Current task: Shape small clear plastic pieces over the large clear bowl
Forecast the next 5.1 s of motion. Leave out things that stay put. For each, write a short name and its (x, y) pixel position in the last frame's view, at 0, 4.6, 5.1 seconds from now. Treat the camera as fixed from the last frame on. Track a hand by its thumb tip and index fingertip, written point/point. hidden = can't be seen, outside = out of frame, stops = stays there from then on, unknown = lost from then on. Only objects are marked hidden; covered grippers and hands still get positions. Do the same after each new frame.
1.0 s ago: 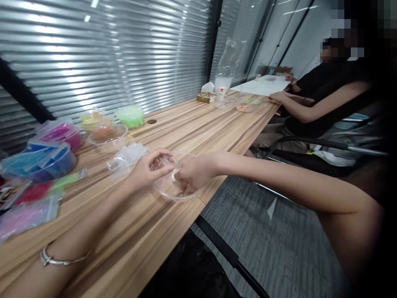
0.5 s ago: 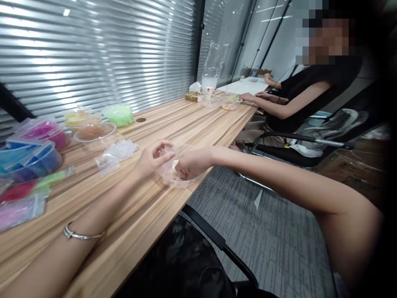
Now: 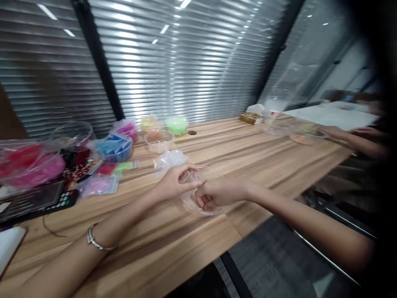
small clear plastic cup: (189, 177) (148, 177) (146, 177)
left hand: (201, 185)/(199, 173) (146, 182)/(151, 174) (148, 181)/(149, 173)
right hand: (209, 207)/(206, 210) (163, 177)/(158, 181) (153, 180)/(145, 179)

